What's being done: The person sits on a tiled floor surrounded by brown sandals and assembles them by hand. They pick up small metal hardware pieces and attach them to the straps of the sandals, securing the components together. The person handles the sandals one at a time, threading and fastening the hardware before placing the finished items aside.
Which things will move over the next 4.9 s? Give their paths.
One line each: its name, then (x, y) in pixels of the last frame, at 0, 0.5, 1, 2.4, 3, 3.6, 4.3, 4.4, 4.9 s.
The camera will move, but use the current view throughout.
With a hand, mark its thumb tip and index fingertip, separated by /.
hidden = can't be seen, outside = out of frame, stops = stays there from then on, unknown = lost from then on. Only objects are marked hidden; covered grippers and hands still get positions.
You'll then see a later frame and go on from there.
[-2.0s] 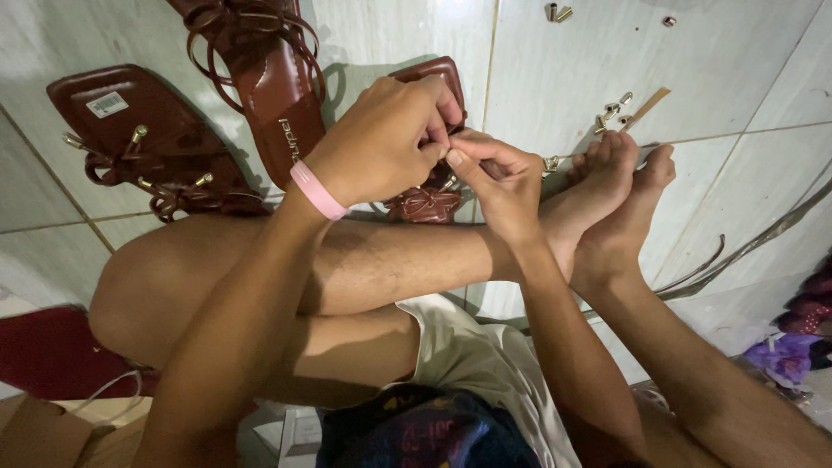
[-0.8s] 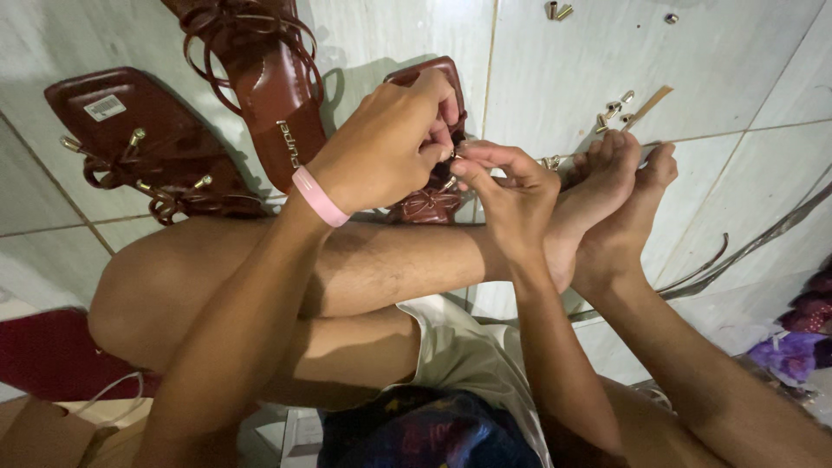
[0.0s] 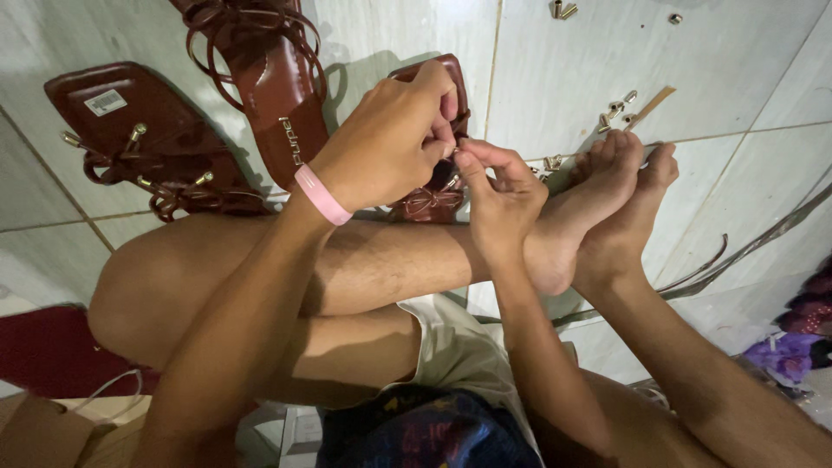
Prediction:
left hand: (444, 137)/(439, 108) (444, 141)/(435, 108) (434, 134)/(430, 111) (430, 137)/(431, 103) (418, 149)/(431, 134) (445, 155)/(445, 137) (439, 151)/(444, 147) (436, 152)/(438, 151) (443, 149)/(442, 145)
right hand: (462, 156)/(469, 144) (464, 151)/(465, 140) (462, 146)/(465, 138) (454, 138)/(451, 131) (462, 136)/(460, 126) (467, 136)/(466, 131) (466, 142)/(467, 139) stops

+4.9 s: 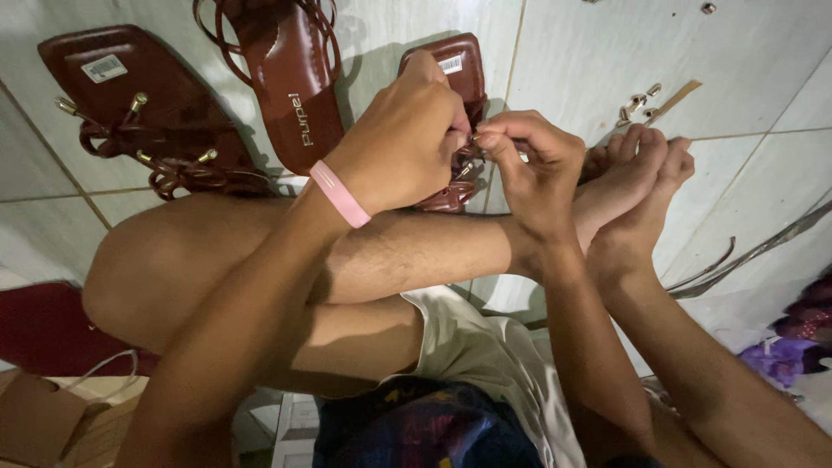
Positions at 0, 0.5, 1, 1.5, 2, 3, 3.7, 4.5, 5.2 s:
brown lace-up sandal: (455, 166) (455, 167) (449, 173) (450, 171) (448, 170) (451, 170) (446, 173) (445, 168) (565, 69)
left hand: (456, 138)/(455, 134) (455, 142)/(451, 137) (460, 137)/(453, 135) (456, 144)/(453, 133) (450, 140)/(452, 135) (455, 147)/(449, 128) (456, 155)/(457, 130) (457, 154)/(455, 130) (490, 112)/(479, 87)
right hand: (485, 132)/(485, 129) (485, 133)/(485, 129) (482, 132)/(484, 128) (480, 133)/(481, 130) (477, 130)/(478, 126) (470, 137)/(473, 125) (480, 133)/(485, 120) (535, 134)/(535, 130) (549, 140)/(558, 129)

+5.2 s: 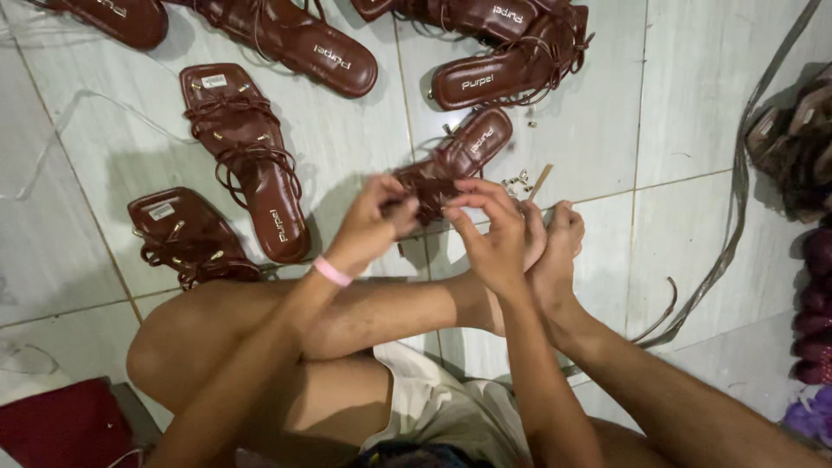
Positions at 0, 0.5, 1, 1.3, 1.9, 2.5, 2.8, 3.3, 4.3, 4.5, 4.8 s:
left hand: (414, 202)/(404, 189) (417, 233)/(423, 227) (407, 241)/(411, 236) (376, 181)/(379, 182) (387, 192)/(385, 184) (401, 206)/(402, 199) (404, 206)/(403, 203) (408, 209)/(405, 206) (414, 216)/(421, 200) (420, 216)/(420, 204) (422, 207)/(422, 205)
right hand: (450, 210)/(453, 202) (424, 236)/(428, 224) (413, 242)/(428, 225) (421, 222)/(423, 208) (414, 202)/(403, 186) (419, 214)/(417, 185) (422, 214)/(417, 186) (424, 212)/(423, 197) (435, 219)/(432, 210) stops

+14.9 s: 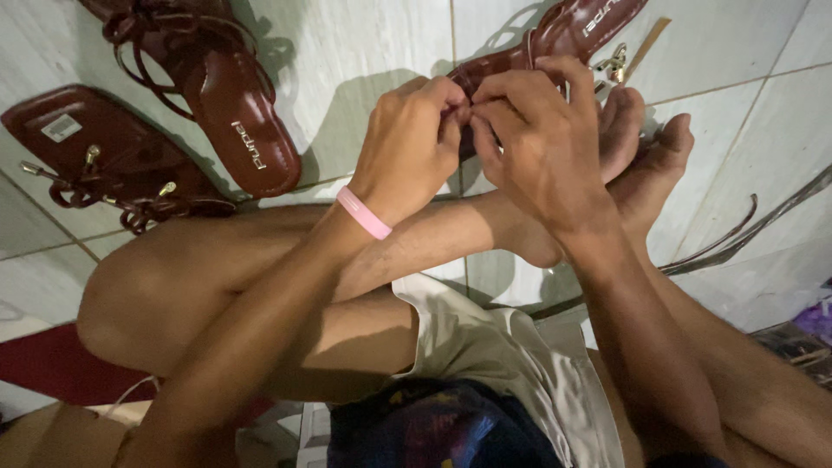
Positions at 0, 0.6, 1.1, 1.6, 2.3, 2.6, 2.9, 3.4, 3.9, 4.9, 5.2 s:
brown lace-up sandal: (539, 49) (509, 68) (537, 73) (507, 93) (503, 101) (506, 99) (506, 99) (506, 99) (506, 99) (503, 107) (490, 104)
left hand: (452, 115)/(459, 108) (448, 86)/(443, 76) (431, 87)/(429, 84) (438, 87)/(432, 73) (426, 85)/(429, 77) (429, 84)/(417, 82) (422, 97)/(409, 91) (404, 107)/(413, 106) (423, 101)/(416, 99) (432, 87)/(428, 80) (433, 120)/(448, 117)
right hand: (487, 123)/(484, 120) (488, 100)/(480, 82) (468, 126)/(473, 89) (444, 123)/(465, 86) (490, 90)/(497, 68) (506, 146)/(518, 131) (486, 171)/(507, 154) (487, 191)/(505, 182) (464, 198)/(473, 188) (461, 130)/(477, 105) (460, 130)/(477, 108)

